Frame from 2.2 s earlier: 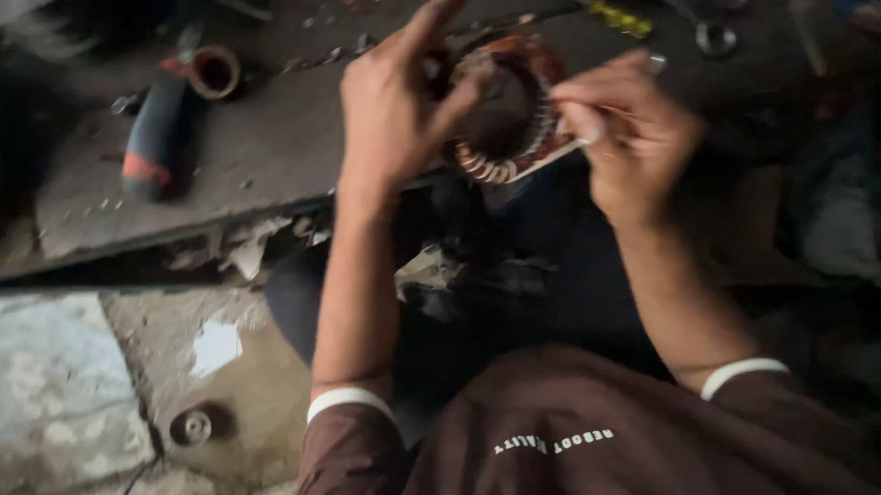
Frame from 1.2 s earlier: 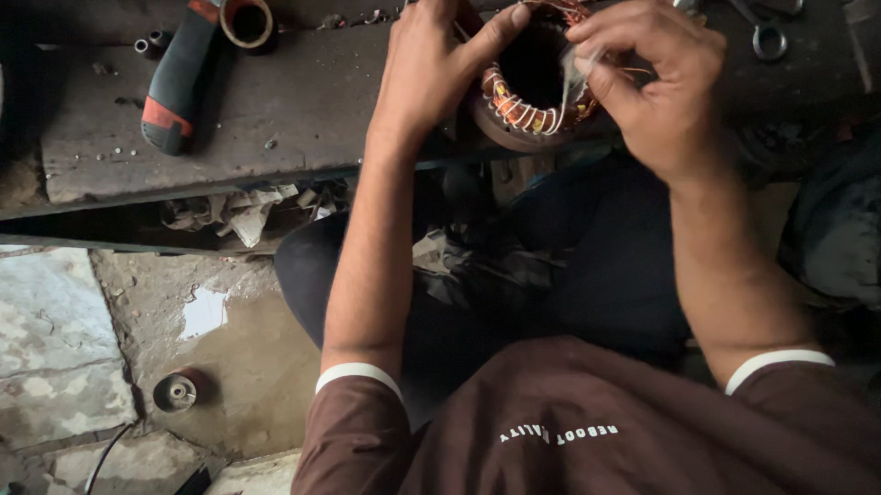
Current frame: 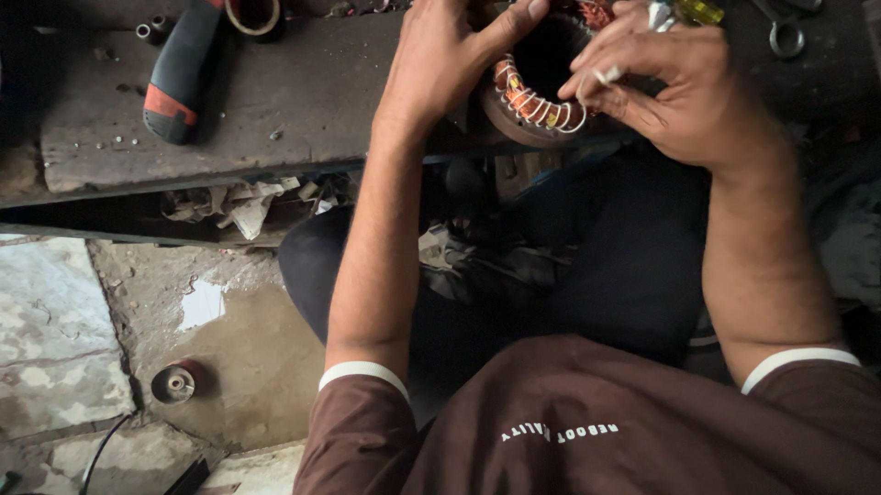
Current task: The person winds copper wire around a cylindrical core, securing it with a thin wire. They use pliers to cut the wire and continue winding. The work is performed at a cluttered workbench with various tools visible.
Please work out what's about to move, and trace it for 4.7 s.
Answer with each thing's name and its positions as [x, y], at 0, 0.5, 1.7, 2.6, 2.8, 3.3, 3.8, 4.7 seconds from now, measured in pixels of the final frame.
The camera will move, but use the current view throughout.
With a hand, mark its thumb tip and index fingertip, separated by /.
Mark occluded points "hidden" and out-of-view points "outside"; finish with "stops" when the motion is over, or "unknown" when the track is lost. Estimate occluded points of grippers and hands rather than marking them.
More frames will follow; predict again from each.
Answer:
copper-wound motor stator: [545, 66] [545, 67] [549, 59] [557, 60] [561, 59] [572, 63] [583, 52] [579, 55]
white binding string: [589, 83] [565, 59] [561, 73] outside outside [580, 14] [619, 31] [573, 120]
thin copper wire needle: hidden hidden hidden hidden hidden hidden [587, 178] [585, 202]
left hand: [532, 11]/outside [534, 11]/[504, 7] [557, 47]/[534, 45] [565, 62]/[548, 47] [571, 69]/[552, 57] [610, 69]/outside [593, 57]/outside [577, 99]/[605, 64]
right hand: [573, 100]/[577, 90] [584, 87]/[590, 76] [568, 79]/[565, 63] [578, 95]/[580, 83] [598, 115]/[605, 109] [568, 136]/[581, 131] [630, 222]/[630, 214] [634, 229]/[628, 241]

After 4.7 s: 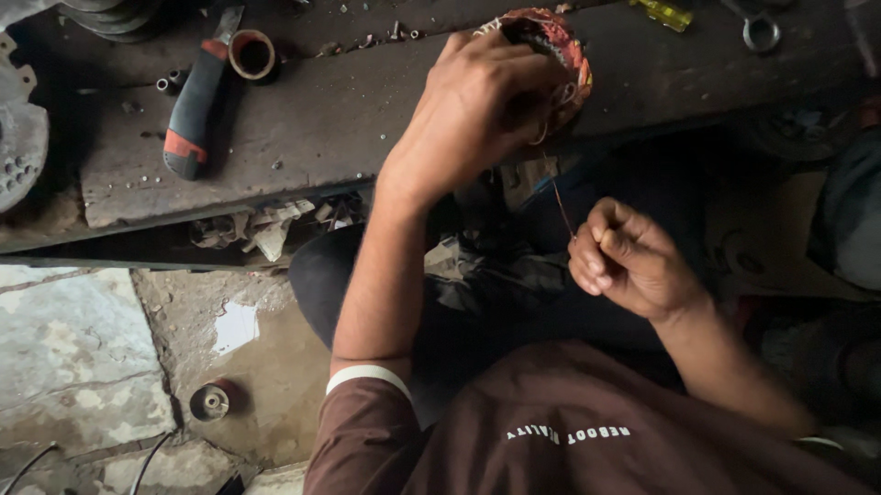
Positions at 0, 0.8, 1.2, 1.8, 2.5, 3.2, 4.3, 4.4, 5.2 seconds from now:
copper-wound motor stator: [534, 76] [534, 74] [539, 95] [533, 89] [533, 80] stops
white binding string: [542, 133] hidden hidden hidden [548, 134] [565, 178] [538, 172] [539, 172] [540, 162]
thin copper wire needle: [562, 209] hidden hidden [554, 185] [536, 206] [610, 230] hidden hidden hidden
left hand: [538, 115]/[557, 81] [543, 98]/[554, 75] [571, 121]/[570, 79] [533, 145]/[553, 109] [543, 149]/[548, 93] [536, 131]/[544, 81] [520, 143]/[526, 74] [529, 139]/[527, 86] [527, 134]/[519, 106]
right hand: [610, 232]/[606, 244] [592, 244]/[588, 252] [571, 242]/[567, 247] [543, 240]/[559, 248] [516, 263]/[529, 269] [636, 283]/[617, 255] [605, 211]/[575, 246] [596, 210]/[570, 245] [598, 188]/[572, 230]

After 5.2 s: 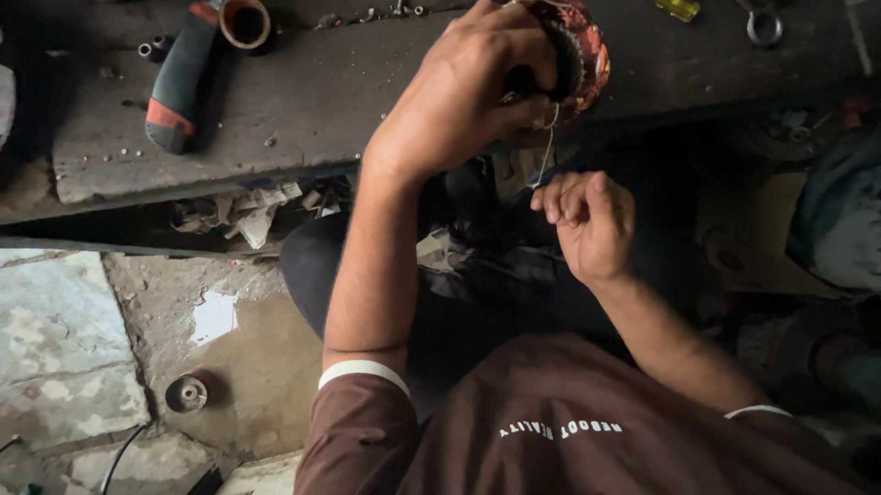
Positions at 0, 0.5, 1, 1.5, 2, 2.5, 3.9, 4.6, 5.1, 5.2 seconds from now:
white binding string: [548, 148] [575, 139] [539, 118] [547, 117] [547, 113] [544, 115] [593, 104] [589, 95] [584, 96] [537, 117]
left hand: [542, 116]/[536, 85] [543, 118]/[536, 76] [537, 112]/[534, 72] [543, 109]/[537, 67] [540, 117]/[544, 64] [524, 102]/[515, 48] [508, 84]/[490, 70] [496, 64]/[474, 46] [537, 142]/[516, 95] [547, 124]/[521, 95]
right hand: [607, 177]/[578, 219] [574, 158]/[595, 175] [550, 120]/[577, 119] [552, 121]/[578, 119] [553, 120]/[577, 116] [554, 118]/[576, 117] [558, 137]/[558, 119] [552, 137]/[541, 117] [556, 136]/[562, 112] [557, 132]/[571, 107]

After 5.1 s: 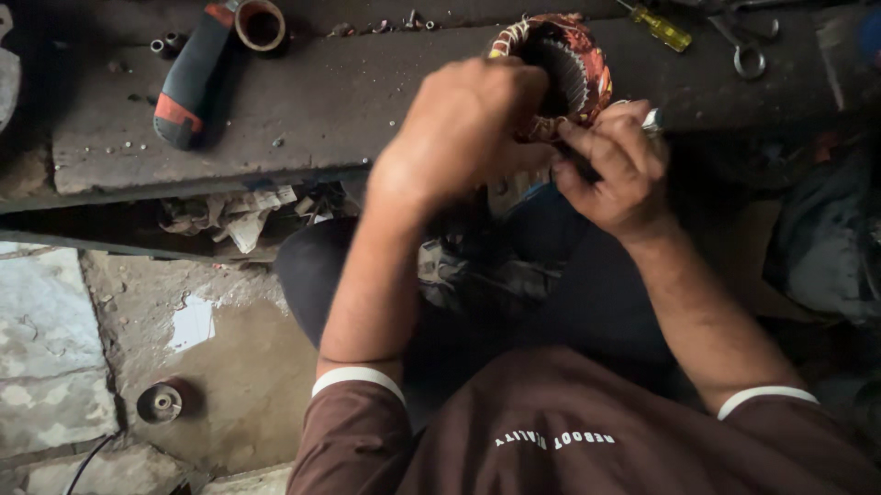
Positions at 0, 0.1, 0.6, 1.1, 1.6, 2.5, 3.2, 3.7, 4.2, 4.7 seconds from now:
copper-wound motor stator: [549, 78] [547, 82] [553, 82] [551, 82] [552, 81] [543, 84] [549, 78] [556, 74] [565, 77] [573, 74]
small yellow screwdriver: [657, 26] [657, 26] [657, 26] [657, 26] [657, 26] [657, 26] [657, 26] [662, 19] [818, 25] [614, 162]
white binding string: [608, 107] [561, 126] [560, 127] [557, 131] [566, 127] [579, 163] [585, 151] stops
left hand: [543, 154]/[525, 108] [553, 138]/[530, 109] [546, 140]/[522, 115] [546, 137]/[523, 113] [548, 135]/[543, 90] [551, 141]/[555, 117] [525, 163]/outside [535, 156]/outside [567, 158]/outside [574, 157]/[556, 6]
right hand: [559, 150]/[566, 128] [560, 147]/[575, 123] [557, 151]/[560, 132] [560, 149]/[563, 128] [559, 150]/[554, 132] [594, 209]/[586, 208] [735, 38]/[750, 17] [675, 46]/[679, 19] [811, 53]/[814, 36] [614, 182]/[620, 151]

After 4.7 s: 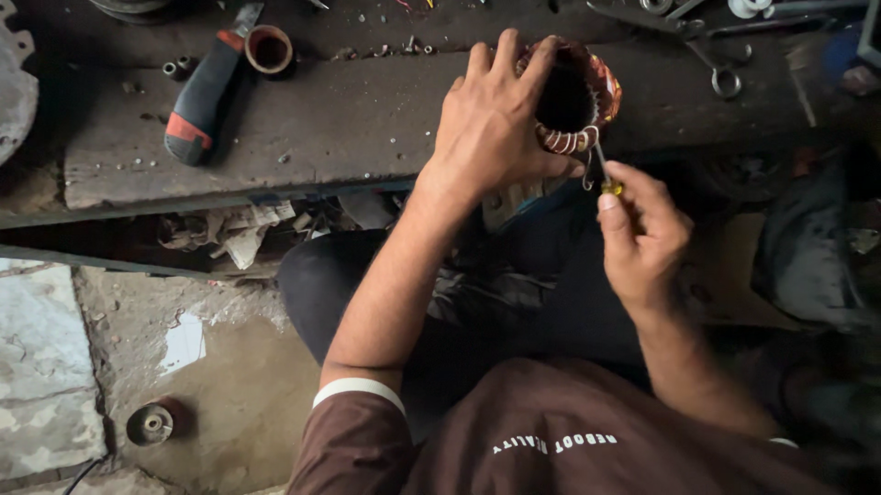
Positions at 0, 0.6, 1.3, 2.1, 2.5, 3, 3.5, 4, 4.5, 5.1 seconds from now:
small yellow screwdriver: [608, 179] [594, 190] [591, 186] [603, 191] [591, 195] [602, 193] [597, 192] [584, 188] [584, 189] [600, 171]
right hand: [604, 197]/[610, 168] [594, 200]/[592, 165] [597, 196]/[594, 161] [608, 202]/[606, 171] [595, 208]/[593, 177] [605, 205]/[603, 173] [603, 205]/[599, 175] [584, 205]/[586, 173] [585, 201]/[590, 173] [603, 194]/[607, 167]

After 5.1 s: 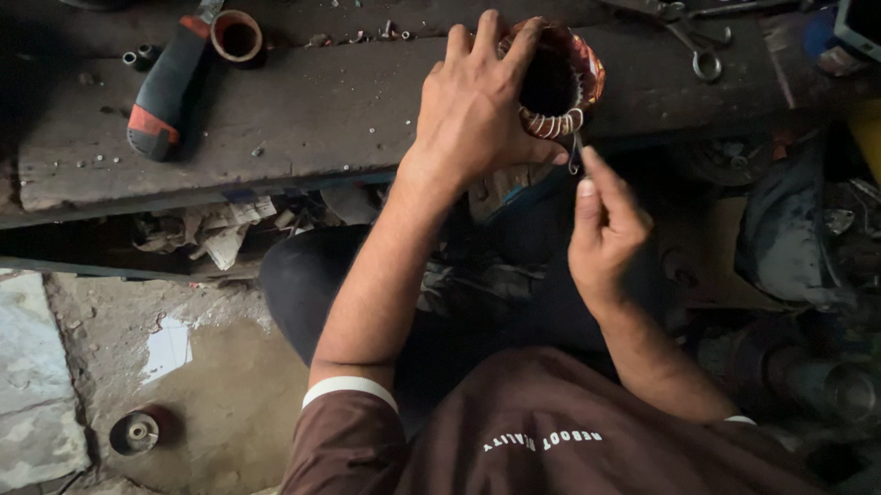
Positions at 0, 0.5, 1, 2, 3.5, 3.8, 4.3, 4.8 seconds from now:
small yellow screwdriver: [581, 154] [592, 126] [573, 135] [611, 46] stops
white binding string: [573, 154] [568, 142] [569, 131] [576, 133] [578, 142] [557, 155] [565, 150] [608, 151]
left hand: [547, 157]/[534, 13] [547, 161]/[530, 15] [547, 162]/[530, 13] [541, 151]/[535, 12] [561, 131]/[570, 103] [561, 129]/[568, 119] [552, 137]/[572, 113] [547, 150]/[552, 112]
right hand: [586, 180]/[590, 151] [596, 160]/[597, 132] [589, 166]/[587, 139] [556, 166]/[568, 158] [566, 154]/[597, 130] [555, 157]/[568, 148] [537, 186]/[530, 190] [625, 174]/[614, 174]

